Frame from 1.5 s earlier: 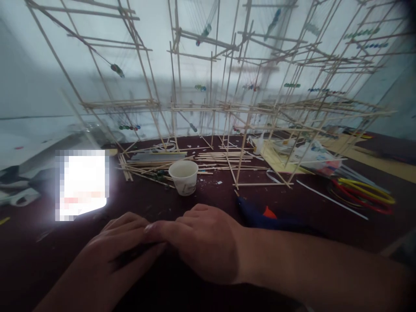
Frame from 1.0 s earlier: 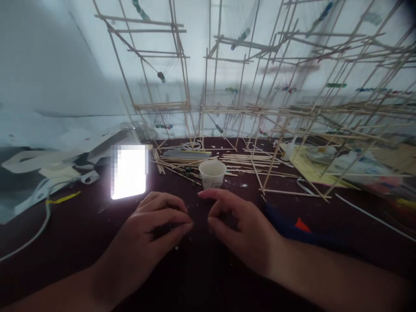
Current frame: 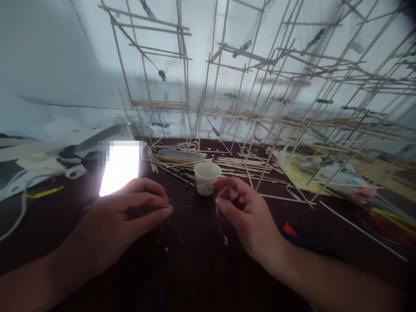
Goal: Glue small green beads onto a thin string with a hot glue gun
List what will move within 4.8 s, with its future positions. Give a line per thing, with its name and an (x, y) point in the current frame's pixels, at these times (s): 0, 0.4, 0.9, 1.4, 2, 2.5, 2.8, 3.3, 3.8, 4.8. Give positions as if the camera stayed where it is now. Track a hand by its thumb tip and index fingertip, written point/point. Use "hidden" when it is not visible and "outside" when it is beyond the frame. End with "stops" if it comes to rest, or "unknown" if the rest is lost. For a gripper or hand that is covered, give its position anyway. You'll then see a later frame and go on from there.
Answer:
thin string: (194, 205) (188, 210) (190, 221) (186, 222) (190, 231) (192, 236) (192, 236) (190, 243) (197, 223) (189, 241)
left hand: (171, 211)/(167, 213) (169, 201)/(171, 204) (171, 207)/(179, 227) (173, 209)/(172, 222) (186, 226)/(178, 248) (189, 242)/(183, 263) (190, 245)/(185, 263) (190, 249)/(185, 267) (186, 232)/(189, 233) (183, 240)/(187, 248)
right hand: (215, 205)/(212, 188) (204, 225)/(196, 198) (198, 241)/(184, 212) (197, 240)/(182, 224) (193, 242)/(189, 203) (194, 240)/(186, 208) (196, 238)/(185, 210) (195, 242)/(184, 221) (207, 217)/(201, 201) (197, 243)/(183, 217)

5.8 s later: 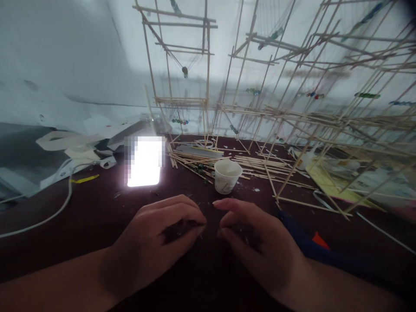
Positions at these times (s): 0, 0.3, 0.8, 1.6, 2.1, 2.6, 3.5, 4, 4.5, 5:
thin string: (213, 228) (213, 226) (213, 225) (213, 225) (213, 225) (217, 228) (213, 224) (213, 204) (211, 197) (211, 237)
left hand: (199, 224)/(207, 230) (198, 223)/(208, 228) (199, 221)/(208, 225) (198, 221)/(206, 225) (196, 216)/(210, 219) (213, 224)/(207, 244) (203, 219)/(197, 235) (193, 199)/(185, 211) (185, 189)/(178, 199) (203, 234)/(203, 249)
right hand: (228, 230)/(215, 207) (228, 229)/(214, 207) (228, 227)/(215, 206) (228, 228)/(215, 207) (227, 229)/(212, 208) (226, 230)/(209, 212) (227, 227)/(212, 209) (233, 209)/(227, 198) (237, 201)/(233, 193) (212, 252)/(204, 209)

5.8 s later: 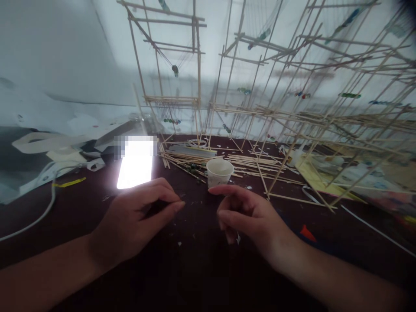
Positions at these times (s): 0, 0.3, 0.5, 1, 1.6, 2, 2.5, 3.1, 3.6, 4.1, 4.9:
white paper cup: (220, 173) (220, 173) (220, 173) (220, 173) (220, 173) (220, 173) (220, 173) (220, 173) (220, 173) (215, 179) (212, 177)
thin string: (202, 208) (201, 202) (199, 199) (194, 224) (200, 204) (199, 201) (203, 212) (208, 226) (206, 226) hidden hidden
left hand: (182, 205)/(180, 214) (178, 197)/(175, 205) (173, 191)/(170, 199) (185, 219)/(186, 230) (177, 197)/(174, 205) (175, 192)/(173, 200) (170, 210)/(183, 177) (199, 226)/(205, 233) (194, 226)/(198, 236) (187, 227)/(193, 233) (190, 239)/(197, 247)
right hand: (215, 218)/(208, 195) (220, 206)/(218, 189) (222, 206)/(220, 187) (206, 233)/(204, 194) (219, 214)/(212, 192) (218, 210)/(215, 190) (212, 230)/(202, 193) (215, 228)/(202, 194) (217, 230)/(201, 203) (219, 188)/(218, 180) (210, 191)/(212, 181)

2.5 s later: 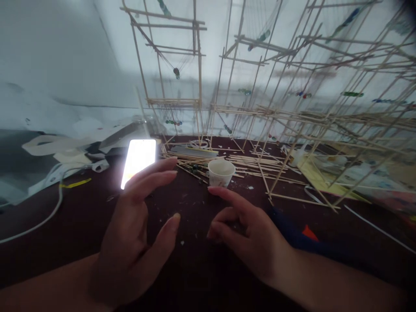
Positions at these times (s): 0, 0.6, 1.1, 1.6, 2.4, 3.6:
white paper cup: (221, 174) (221, 174) (221, 174) (216, 179) (214, 178) (214, 184)
thin string: (205, 212) (210, 226) (208, 225) hidden hidden hidden
left hand: (173, 209)/(185, 177) (201, 226)/(207, 232) (196, 226)/(200, 235) (190, 226)/(195, 232) (192, 239)/(199, 246) (190, 234)/(197, 243)
right hand: (214, 230)/(203, 193) (217, 228)/(203, 194) (219, 229)/(203, 203) (221, 188)/(220, 181) (211, 192)/(213, 182) (222, 194)/(223, 188)

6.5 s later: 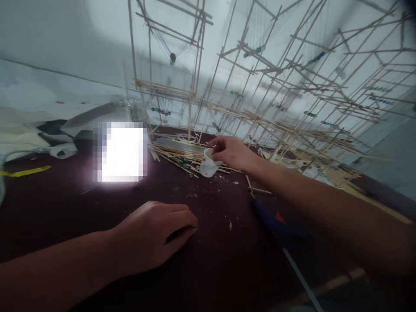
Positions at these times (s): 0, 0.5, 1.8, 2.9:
blue hot glue gun: (276, 225) hidden (280, 224) (246, 206)
right hand: (212, 158)/(206, 150) (208, 206)/(192, 194) (290, 238)/(275, 218) (241, 213)/(243, 217)

